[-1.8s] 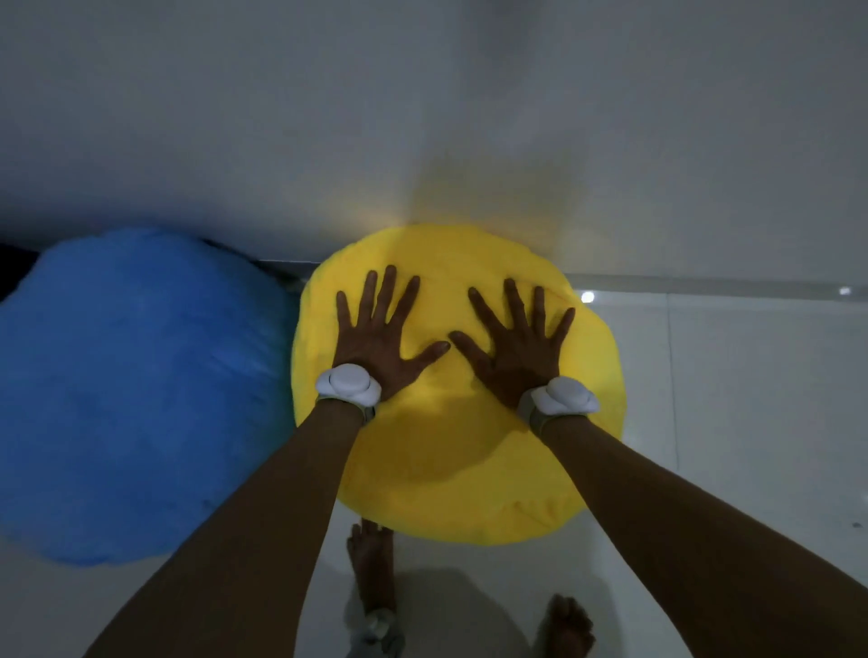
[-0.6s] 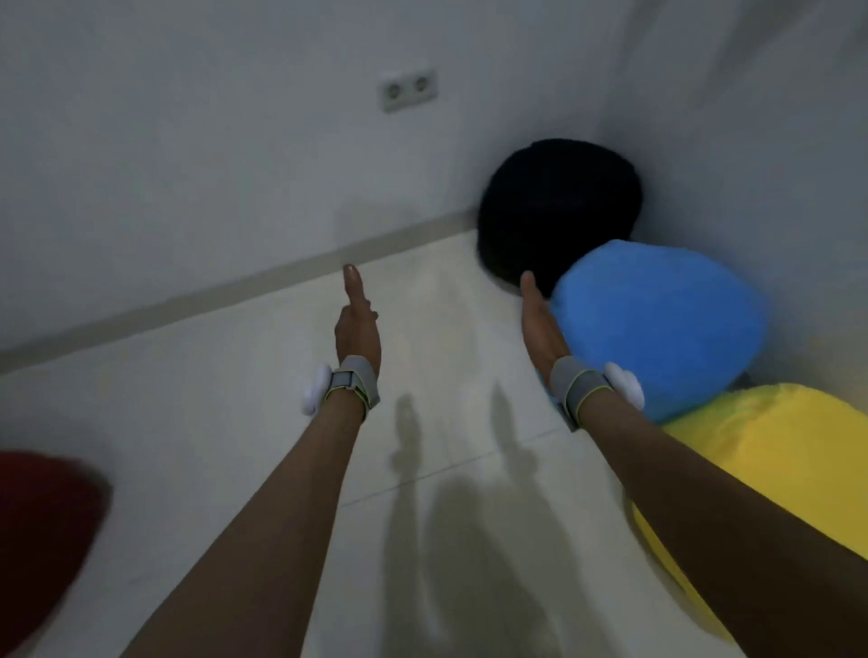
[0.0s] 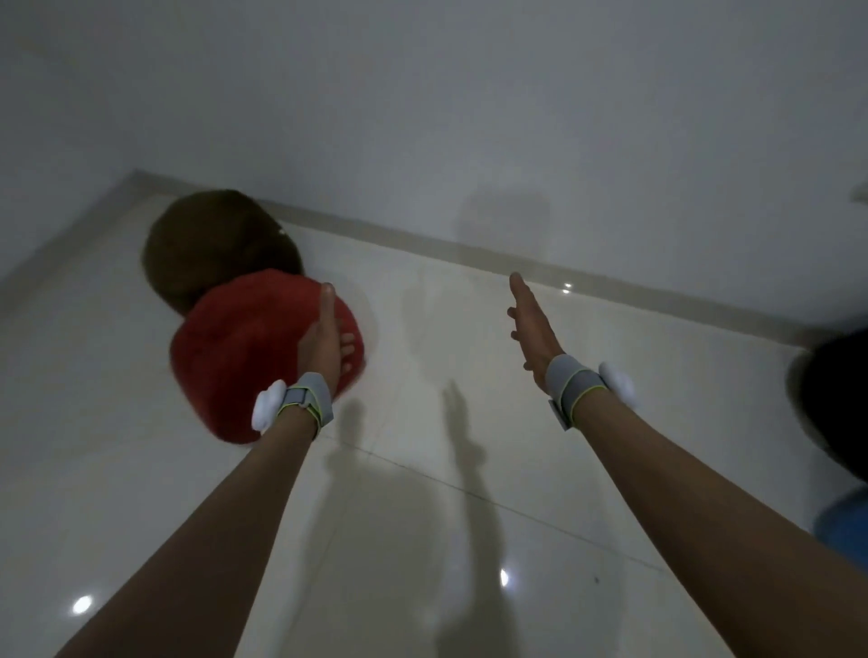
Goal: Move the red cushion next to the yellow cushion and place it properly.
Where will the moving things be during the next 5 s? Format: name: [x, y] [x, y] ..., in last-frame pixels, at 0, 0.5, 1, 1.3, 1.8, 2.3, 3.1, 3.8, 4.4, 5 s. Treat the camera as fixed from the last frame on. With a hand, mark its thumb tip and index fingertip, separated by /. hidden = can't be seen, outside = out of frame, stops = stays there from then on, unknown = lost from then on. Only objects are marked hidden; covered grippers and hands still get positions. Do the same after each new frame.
red round cushion: [260, 353] [260, 353] [260, 353] [260, 353] [289, 361] [300, 358] [516, 371] [738, 568] outside outside
left hand: [326, 284]/[354, 323] [121, 298]/[168, 327] [142, 322]/[160, 344] [156, 318]/[168, 343] [193, 322]/[187, 363] [219, 308]/[215, 343] [500, 271]/[465, 297] outside/[774, 456] outside outside
right hand: [516, 278]/[514, 280] [291, 232]/[308, 242] [261, 274]/[273, 273] [237, 273]/[263, 276] [250, 298]/[281, 296] [273, 281]/[300, 285] [581, 298]/[602, 322] outside outside unknown

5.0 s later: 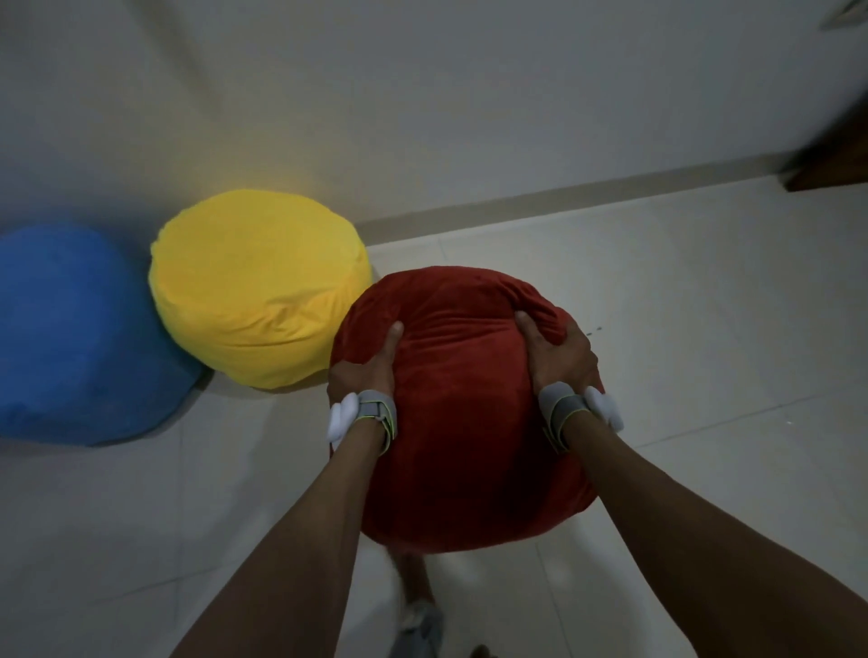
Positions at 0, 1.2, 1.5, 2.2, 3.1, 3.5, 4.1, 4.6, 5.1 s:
red round cushion: [465, 408] [477, 295] [481, 290] [465, 263] [464, 243] [463, 223] stops
left hand: [396, 313]/[375, 362] [429, 243]/[378, 279] [488, 271]/[452, 251] [442, 205]/[424, 207] [430, 167]/[420, 186] [431, 149]/[421, 177] [438, 206]/[377, 220] [413, 170]/[371, 209] [451, 217]/[420, 194]
right hand: [525, 301]/[539, 320] [502, 233]/[533, 239] [499, 225]/[519, 226] [463, 209]/[463, 203] [451, 152]/[454, 168] [448, 182]/[451, 169] [525, 188]/[551, 202] [518, 166]/[538, 188] [451, 206]/[459, 186]

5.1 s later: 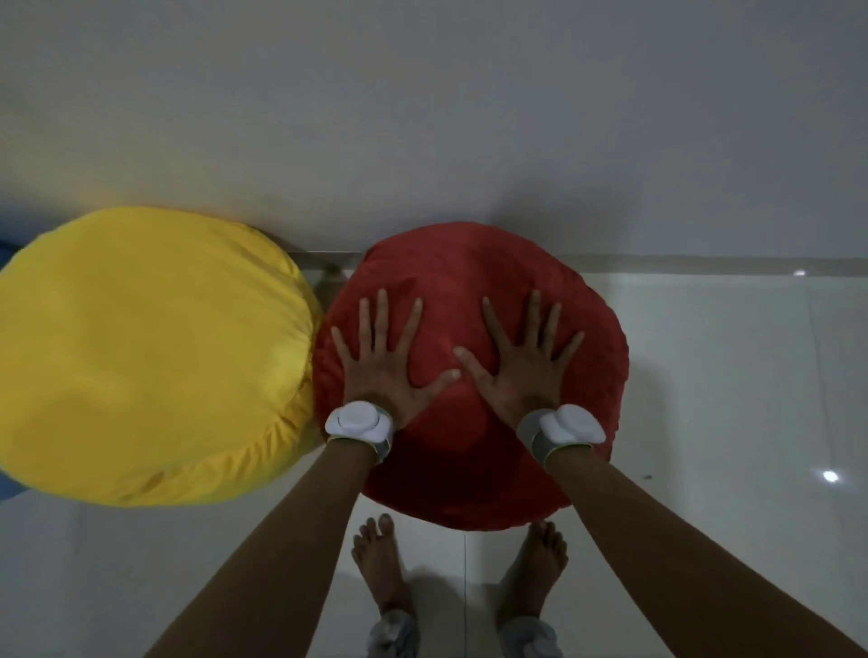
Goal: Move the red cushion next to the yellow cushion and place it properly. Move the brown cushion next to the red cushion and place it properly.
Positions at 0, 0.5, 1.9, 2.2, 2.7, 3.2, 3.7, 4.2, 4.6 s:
red round cushion: [471, 374] [447, 354] [417, 440] stops
left hand: [453, 369]/[414, 302] [422, 339]/[384, 285] outside unknown
right hand: [459, 345]/[488, 295] [427, 325]/[444, 281] outside unknown

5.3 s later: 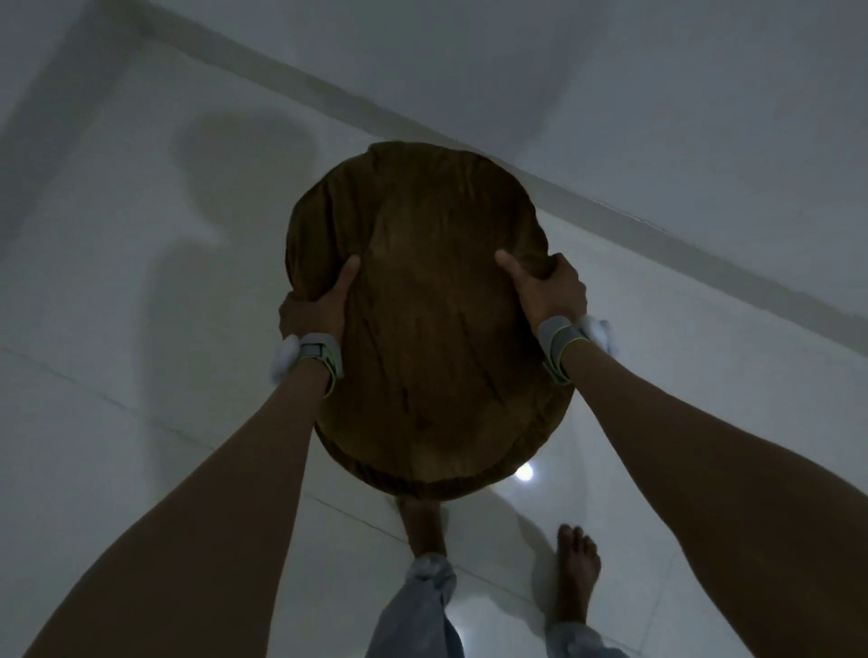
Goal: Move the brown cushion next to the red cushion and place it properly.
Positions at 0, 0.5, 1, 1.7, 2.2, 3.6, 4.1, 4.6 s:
brown round cushion: [429, 319] [694, 356] outside outside outside outside outside outside
left hand: [359, 256]/[330, 294] outside/[784, 284] outside unknown
right hand: [499, 242]/[533, 264] outside outside unknown

